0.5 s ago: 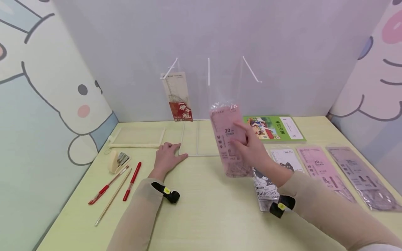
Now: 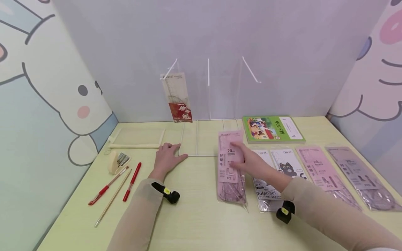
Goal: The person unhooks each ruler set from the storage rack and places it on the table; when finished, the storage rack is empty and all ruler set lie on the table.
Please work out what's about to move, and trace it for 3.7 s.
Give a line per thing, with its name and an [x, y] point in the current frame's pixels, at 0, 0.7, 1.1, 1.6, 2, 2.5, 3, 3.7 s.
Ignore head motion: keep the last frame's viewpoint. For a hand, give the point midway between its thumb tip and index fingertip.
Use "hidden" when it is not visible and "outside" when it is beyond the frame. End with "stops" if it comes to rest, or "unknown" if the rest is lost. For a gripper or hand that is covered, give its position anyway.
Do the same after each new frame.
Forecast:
pink ruler set pack: [231, 167] [235, 180] [236, 184] [236, 187] stops
right hand: [231, 154] [233, 170] [233, 174] [233, 177] [231, 161] [214, 137] [191, 116] unknown

